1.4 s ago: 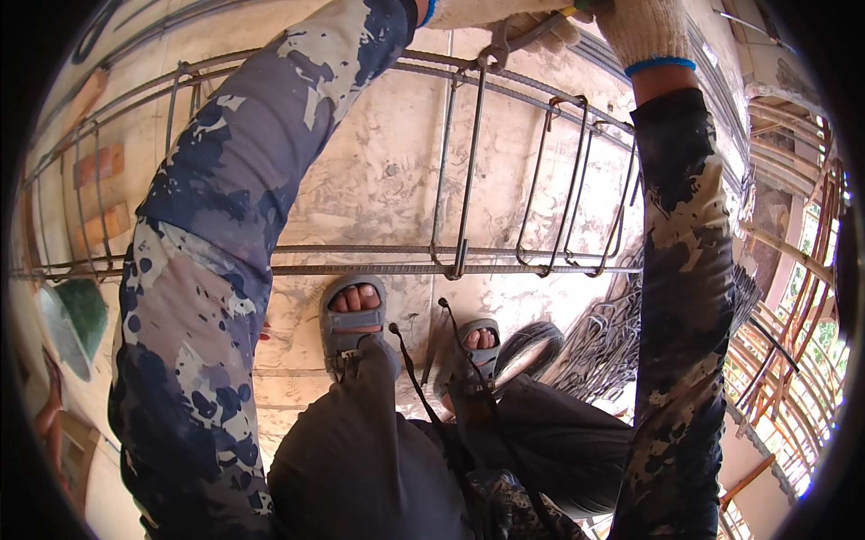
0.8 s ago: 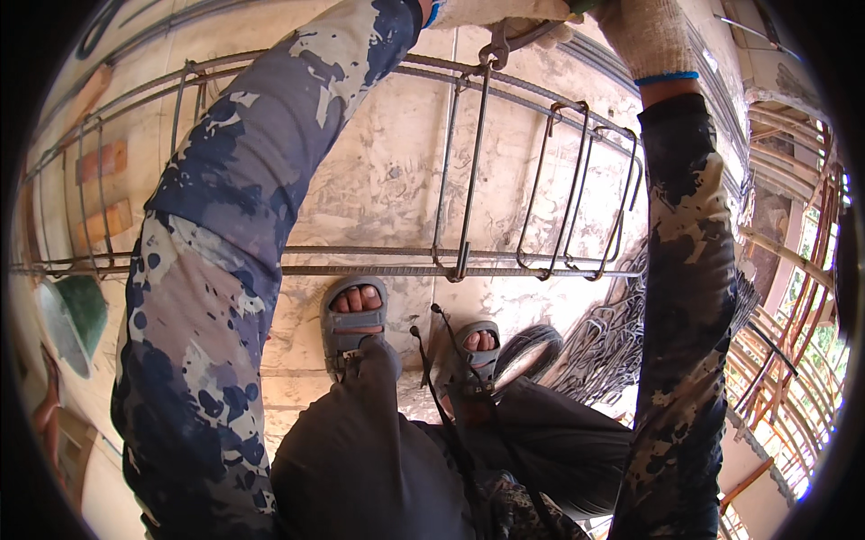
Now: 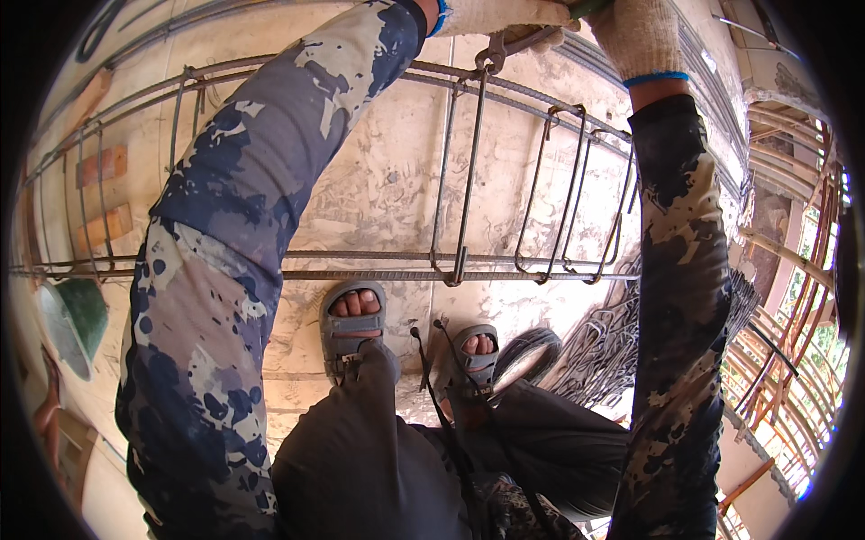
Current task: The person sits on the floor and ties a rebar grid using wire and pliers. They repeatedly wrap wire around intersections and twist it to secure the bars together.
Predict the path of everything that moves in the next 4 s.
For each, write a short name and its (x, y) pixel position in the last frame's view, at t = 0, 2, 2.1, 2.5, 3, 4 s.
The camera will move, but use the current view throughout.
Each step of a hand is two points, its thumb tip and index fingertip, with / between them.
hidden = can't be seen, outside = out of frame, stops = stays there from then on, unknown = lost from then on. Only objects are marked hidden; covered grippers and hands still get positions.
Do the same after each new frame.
green-handled pliers: (535, 30) (517, 60) (489, 63) (523, 15) (522, 23) (518, 41)
left hand: (572, 17)/(555, 34) (561, 29)/(550, 28) (550, 25)/(544, 23) (554, 23)/(548, 22) (534, 14)/(528, 11) (572, 28)/(559, 24)

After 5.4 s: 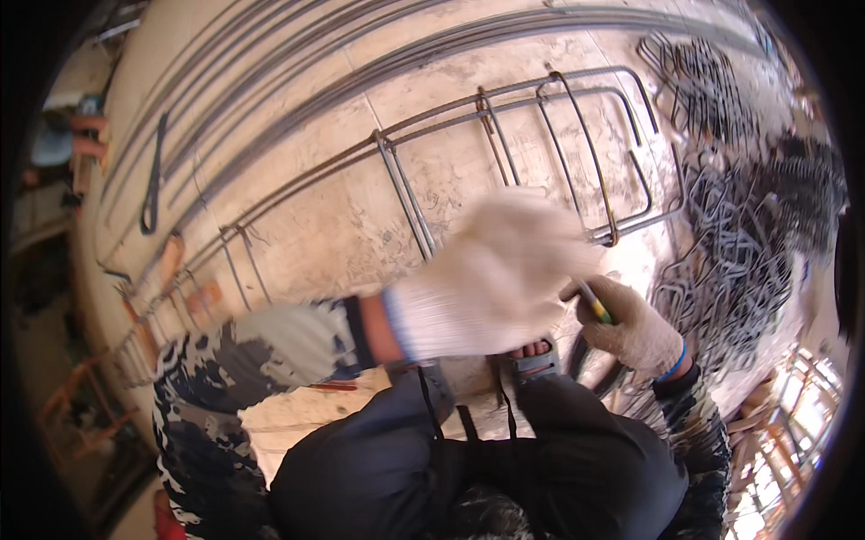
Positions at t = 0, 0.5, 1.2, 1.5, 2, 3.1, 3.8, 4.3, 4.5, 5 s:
green-handled pliers: (592, 300) (527, 337) (520, 334) (510, 335) (505, 321) (484, 350) (403, 356) (376, 375) (376, 377) (321, 394)
red-handled pliers: (335, 386) (335, 386) (335, 386) (335, 386) (335, 386) (335, 386) (335, 386) (335, 386) (335, 386) (297, 392)
left hand: (564, 282)/(578, 247) (420, 233)/(423, 245) (408, 235)/(407, 242) (409, 233)/(407, 238) (443, 307)/(437, 265) (283, 342)/(293, 328) (356, 347)/(334, 321) (262, 380)/(248, 378) (295, 372)/(267, 371) (311, 392)/(291, 385)
right hand: (585, 331)/(570, 300) (541, 373)/(529, 344) (538, 367)/(529, 345) (528, 365)/(518, 341) (520, 344)/(504, 320) (516, 360)/(480, 344) (421, 373)/(403, 354) (391, 399)/(379, 378) (387, 401)/(379, 379) (332, 425)/(326, 388)

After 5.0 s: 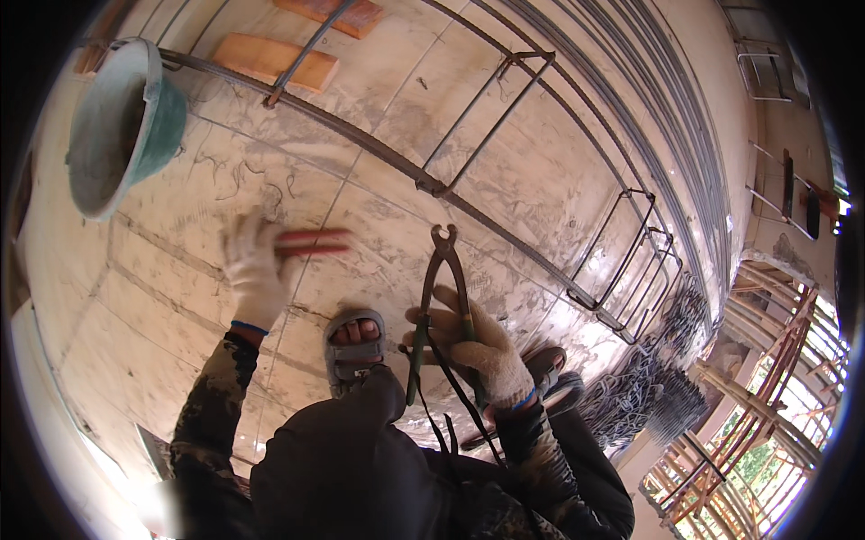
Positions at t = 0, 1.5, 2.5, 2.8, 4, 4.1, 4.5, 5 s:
green-handled pliers: (443, 300) (433, 279) (446, 294) (444, 256) (515, 245) (518, 257) (504, 264) (552, 280)
red-handled pliers: (291, 243) (245, 224) stops
left hand: (292, 254)/(276, 222) (379, 248)/(395, 262) (453, 236)/(461, 268) (462, 263)/(467, 263) (434, 210)/(441, 198) (442, 206)/(453, 187) (449, 199)/(456, 186) (434, 205)/(437, 203)
right hand: (455, 353)/(435, 293) (436, 260)/(402, 253) (442, 277)/(422, 291) (430, 304)/(442, 293) (549, 263)/(510, 274) (545, 274)/(494, 278) (541, 289)/(479, 250) (534, 317)/(499, 278)

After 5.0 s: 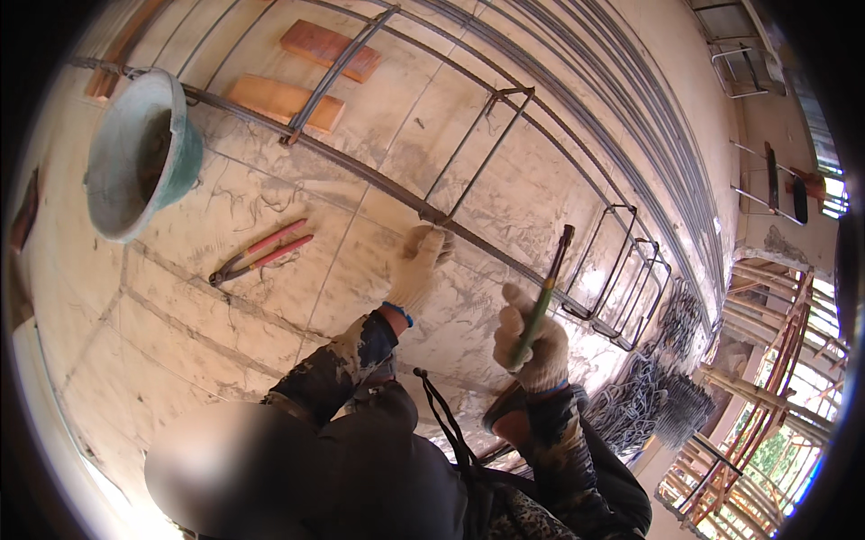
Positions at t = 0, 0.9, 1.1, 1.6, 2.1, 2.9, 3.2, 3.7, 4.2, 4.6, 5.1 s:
green-handled pliers: (546, 289) (425, 344) (425, 346) (428, 342) (428, 338) (434, 338) (426, 333) stops
left hand: (437, 233)/(439, 232) (425, 206)/(416, 206) (423, 214)/(422, 222) (439, 233)/(440, 203) (440, 220)/(440, 213) (465, 171)/(454, 159) (410, 231)/(402, 232) (414, 201)/(414, 199) (418, 196)/(415, 202) (420, 205)/(423, 201) (428, 237)/(420, 220)
right hand: (533, 324)/(500, 293) (444, 377)/(435, 361) (442, 375)/(439, 356) (440, 362)/(441, 350) (441, 362)/(445, 350) (440, 363)/(446, 351) (435, 356)/(445, 347) (436, 321)/(444, 299) (431, 231)/(425, 219) (432, 222)/(440, 247) (444, 250)/(441, 240)

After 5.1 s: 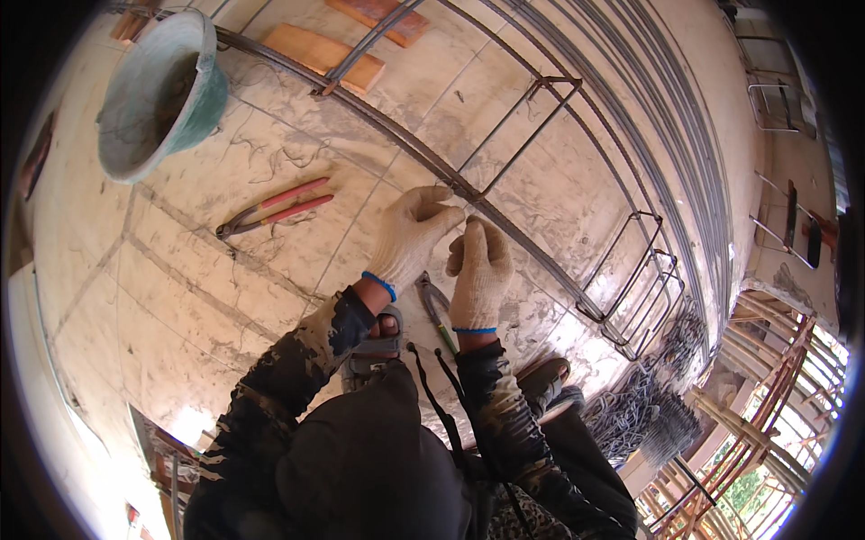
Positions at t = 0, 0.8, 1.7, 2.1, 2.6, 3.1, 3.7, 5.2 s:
green-handled pliers: (437, 309) (437, 309) (449, 306) (444, 322) (433, 247) (429, 244) (423, 241) (409, 237)
left hand: (455, 212)/(447, 194) (446, 175)/(436, 166) (442, 187)/(446, 183) (433, 205)/(439, 195) (399, 243)/(405, 258) (396, 247)/(388, 243) (397, 249)/(386, 243) (379, 303)/(366, 269)
right hand: (470, 227)/(466, 217) (521, 183)/(524, 192) (434, 334)/(459, 310) (433, 351)/(430, 329) (419, 274)/(413, 241) (415, 265)/(404, 224) (406, 261)/(398, 225) (381, 215)/(378, 229)

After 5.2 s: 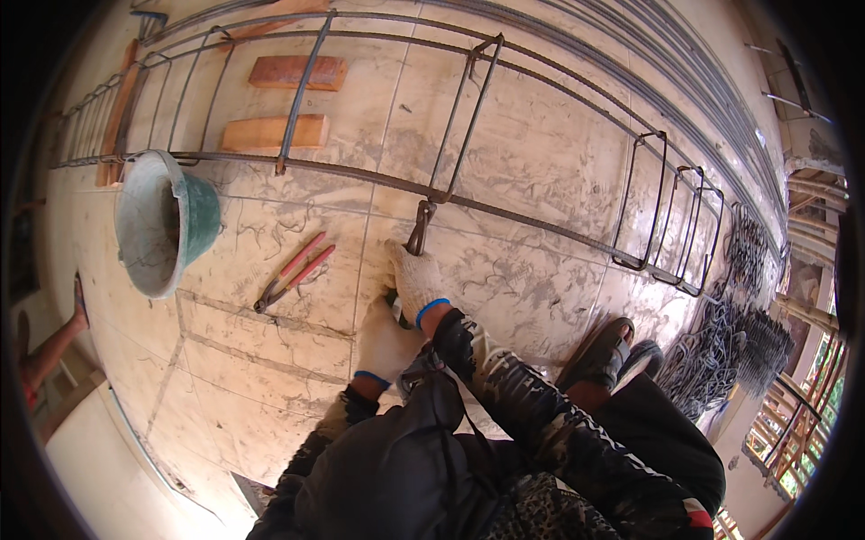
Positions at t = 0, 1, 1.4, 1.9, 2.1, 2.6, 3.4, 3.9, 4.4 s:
green-handled pliers: (412, 256) (428, 270) (429, 261) (425, 293) (419, 294) (432, 261) (444, 258) (480, 281) (461, 337)
left hand: (413, 323)/(393, 296) (444, 327)/(436, 319) (445, 319)/(415, 310) (402, 320)/(400, 333) (392, 317)/(390, 333) (409, 296)/(415, 313) (451, 313)/(444, 316) (469, 330)/(470, 333) (445, 319)/(442, 311)
right hand: (387, 245)/(390, 258) (408, 243)/(406, 260) (414, 248)/(397, 247) (439, 249)/(431, 252) (437, 232)/(438, 229) (448, 265)/(434, 268) (448, 260)/(435, 258) (492, 263)/(494, 256) (438, 203)/(443, 210)

